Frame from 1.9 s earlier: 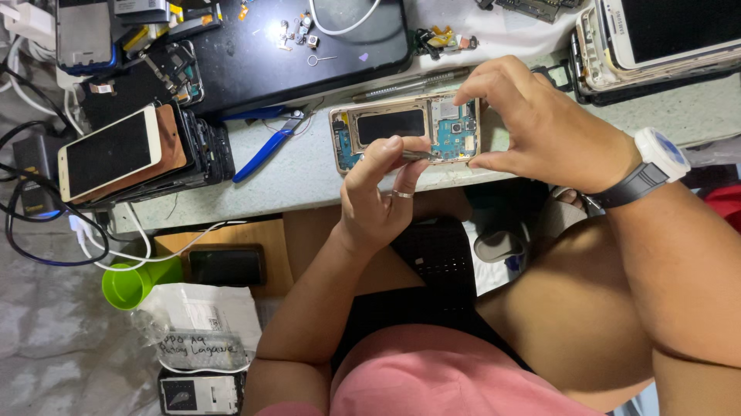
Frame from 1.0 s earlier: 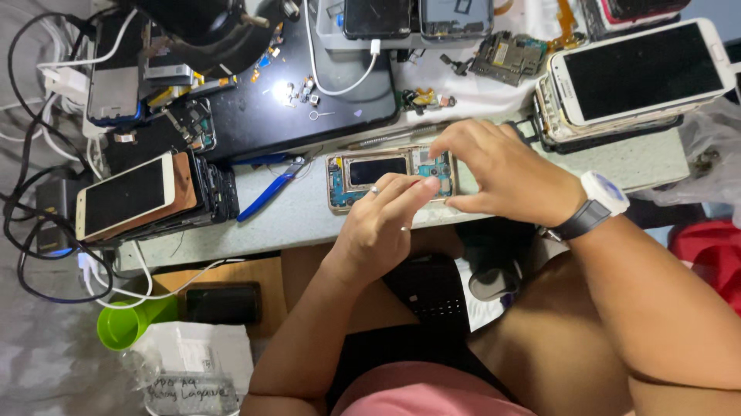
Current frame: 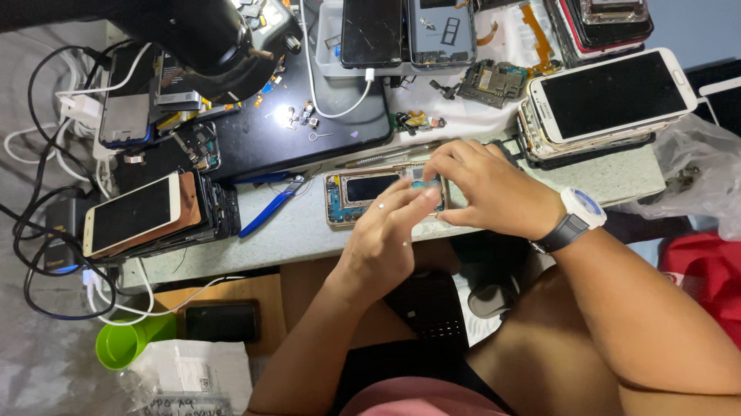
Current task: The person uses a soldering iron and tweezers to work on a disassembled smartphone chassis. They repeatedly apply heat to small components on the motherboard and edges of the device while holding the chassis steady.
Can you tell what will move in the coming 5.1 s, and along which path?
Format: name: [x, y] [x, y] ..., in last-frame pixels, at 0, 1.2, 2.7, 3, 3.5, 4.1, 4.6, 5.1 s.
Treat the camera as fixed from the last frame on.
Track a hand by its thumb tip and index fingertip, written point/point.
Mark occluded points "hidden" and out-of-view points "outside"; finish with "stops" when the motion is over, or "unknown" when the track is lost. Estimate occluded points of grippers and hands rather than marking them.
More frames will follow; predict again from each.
silver screwdriver with red cap: hidden hidden [392, 207] [393, 205] [387, 188] [376, 189] [379, 188] [383, 195]
left hand: [418, 211]/[430, 192] [427, 204]/[414, 176] [417, 207]/[405, 171] [414, 205]/[395, 177] [406, 200]/[383, 162] [393, 193]/[351, 165] [400, 201]/[362, 167] [396, 205]/[359, 180]
right hand: [442, 217]/[430, 177] [444, 219]/[429, 177] [445, 219]/[420, 148] [443, 216]/[421, 156] [433, 213]/[419, 193] [422, 209]/[427, 203] [421, 201]/[418, 197] [443, 221]/[419, 160]

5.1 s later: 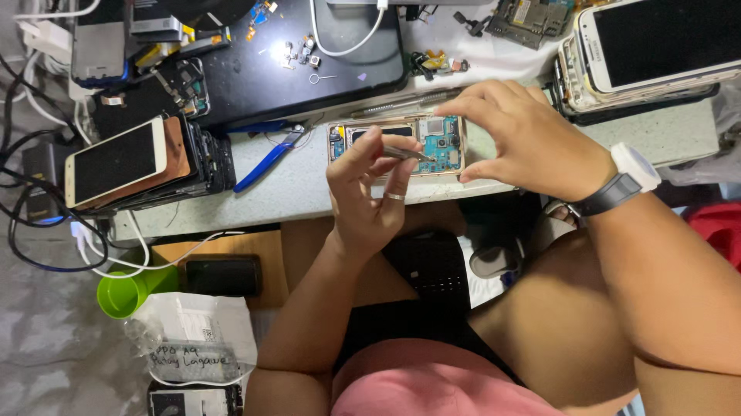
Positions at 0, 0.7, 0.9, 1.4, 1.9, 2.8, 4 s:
silver screwdriver with red cap: [399, 151] [419, 167] [420, 167] [414, 166] [417, 166] [416, 156] [408, 139]
left hand: [413, 164]/[374, 132] [429, 176]/[403, 150] [430, 177]/[407, 153] [422, 174]/[393, 154] [426, 173]/[398, 153] [426, 164]/[392, 142] [417, 145]/[383, 130]
right hand: [463, 184]/[442, 112] [466, 185]/[445, 103] [467, 184]/[446, 101] [465, 186]/[442, 98] [466, 183]/[442, 98] [466, 185]/[442, 91] [467, 185]/[441, 89]

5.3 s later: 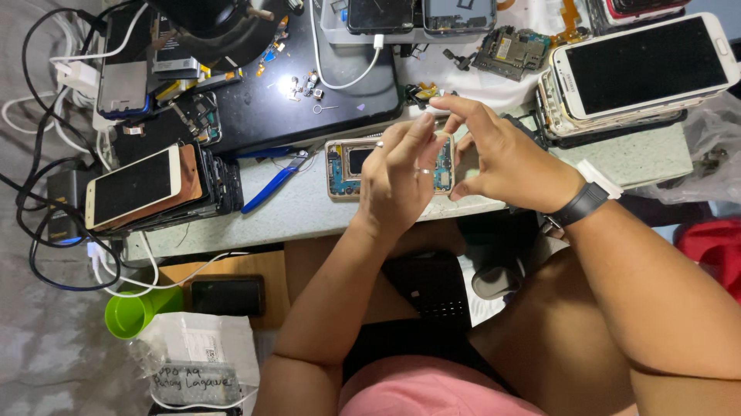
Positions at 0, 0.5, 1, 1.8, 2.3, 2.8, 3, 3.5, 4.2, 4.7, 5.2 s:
opened gold smartphone chassis: [390, 166] [391, 166] [391, 166] [397, 164] [398, 166] [401, 174] [403, 179] [409, 180] [411, 183] [408, 179] [404, 180]
silver screwdriver with red cap: [419, 144] [357, 157] [313, 161] [313, 158] [326, 147] [297, 180] [309, 170] [315, 166] [305, 175] stops
long metal scalpel-like pry tool: [393, 128] [393, 128] [393, 128] [393, 128] [393, 128] [393, 128] [393, 128] [393, 128] [393, 128] [402, 125] [315, 169]
left hand: [441, 138]/[421, 115] [372, 164]/[321, 150] [307, 158]/[261, 150] [315, 157]/[284, 156] [322, 158]/[306, 167] [301, 191]/[289, 196] [305, 192]/[305, 187] [322, 175]/[313, 169] [353, 145]/[350, 149] [356, 130]/[353, 128] [337, 157]/[323, 145]
right hand: [453, 194]/[436, 103] [455, 201]/[434, 104] [456, 200]/[429, 111] [444, 203]/[428, 125] [448, 200]/[426, 125] [457, 205]/[429, 142] [456, 209]/[428, 147] [449, 215]/[425, 147] [448, 218]/[428, 157] [448, 212]/[431, 161] [467, 176]/[456, 139]

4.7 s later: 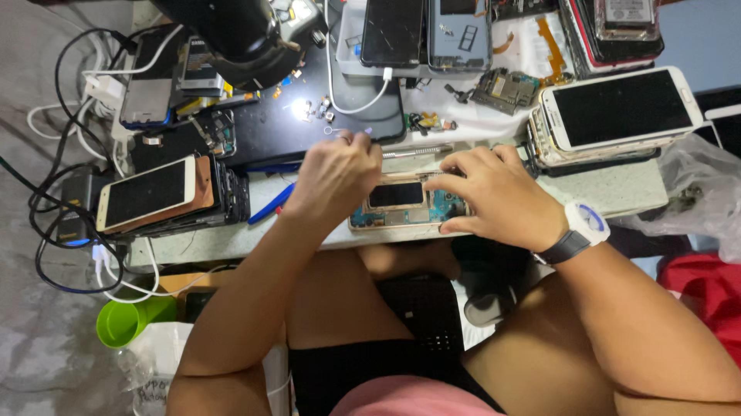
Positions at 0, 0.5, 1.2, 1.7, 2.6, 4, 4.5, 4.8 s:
opened gold smartphone chassis: [409, 202] [405, 203] [412, 202] [415, 200] [415, 196] [411, 195] [409, 189] [401, 183]
long metal scalpel-like pry tool: [405, 153] [325, 188] [346, 213] [353, 220] [341, 226] [336, 235] [327, 181] [346, 142]
left hand: [362, 155]/[359, 153] [344, 179]/[333, 167] [369, 199]/[364, 189] [377, 201]/[368, 195] [372, 212]/[364, 210] [369, 228]/[363, 224] [367, 194]/[338, 155] [370, 160]/[343, 122]
right hand: [445, 234]/[430, 187] [463, 202]/[454, 168] [444, 231]/[435, 169] [448, 231]/[441, 166] [446, 227]/[438, 173] [421, 228]/[412, 208] [416, 214]/[406, 195] [416, 206]/[398, 189]

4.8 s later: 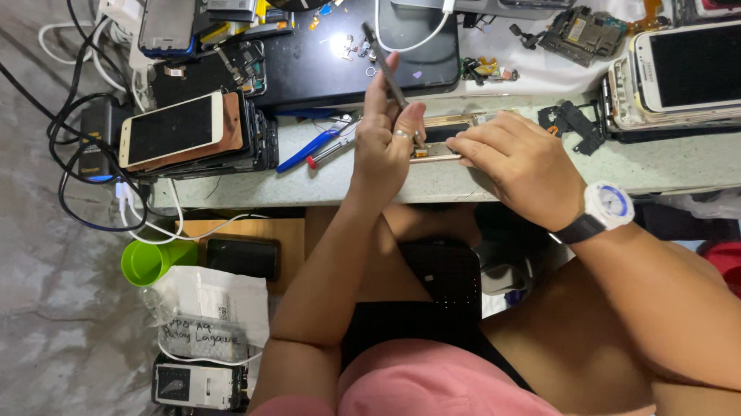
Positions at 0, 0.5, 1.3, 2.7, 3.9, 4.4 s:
opened gold smartphone chassis: [456, 136] [462, 131] [470, 117] [467, 117] [473, 123] [473, 126]
long metal scalpel-like pry tool: [391, 83] [404, 76] [419, 45] [422, 45] [369, 119] [394, 195]
left hand: [419, 107]/[392, 58] [430, 99]/[423, 70] [437, 52]/[437, 46] [440, 51]/[434, 63] [405, 118]/[406, 99] [424, 173]/[420, 174]
right hand: [469, 164]/[453, 142] [470, 159]/[454, 138] [464, 121]/[463, 115] [465, 120]/[466, 116] [481, 124]/[479, 119] [478, 127]/[478, 120]

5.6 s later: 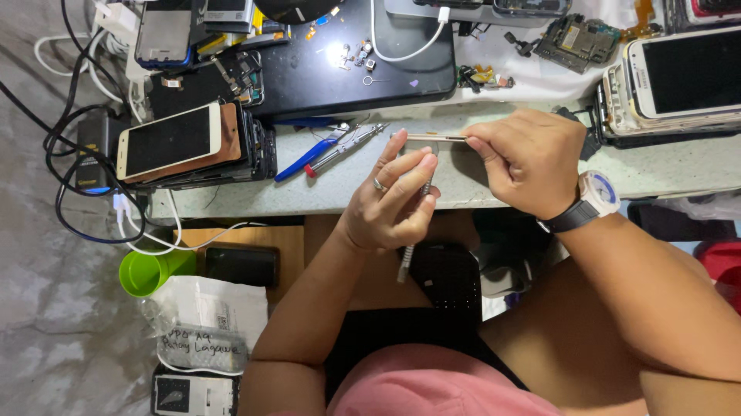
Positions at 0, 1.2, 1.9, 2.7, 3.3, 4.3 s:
opened gold smartphone chassis: [469, 138] [449, 172] [452, 174] [460, 160] [471, 137] [452, 123]
long metal scalpel-like pry tool: [418, 216] [310, 193] [372, 162] [380, 132] [416, 68] [436, 53]
left hand: [440, 186]/[425, 200] [335, 183]/[318, 176] [403, 178]/[374, 139] [413, 152]/[377, 110] [434, 82]/[415, 40] [449, 68]/[447, 57]
right hand: [469, 137]/[470, 135] [449, 210]/[443, 193] [432, 216]/[418, 181] [443, 191]/[437, 165] [448, 145]/[449, 137] [448, 123]/[453, 120]

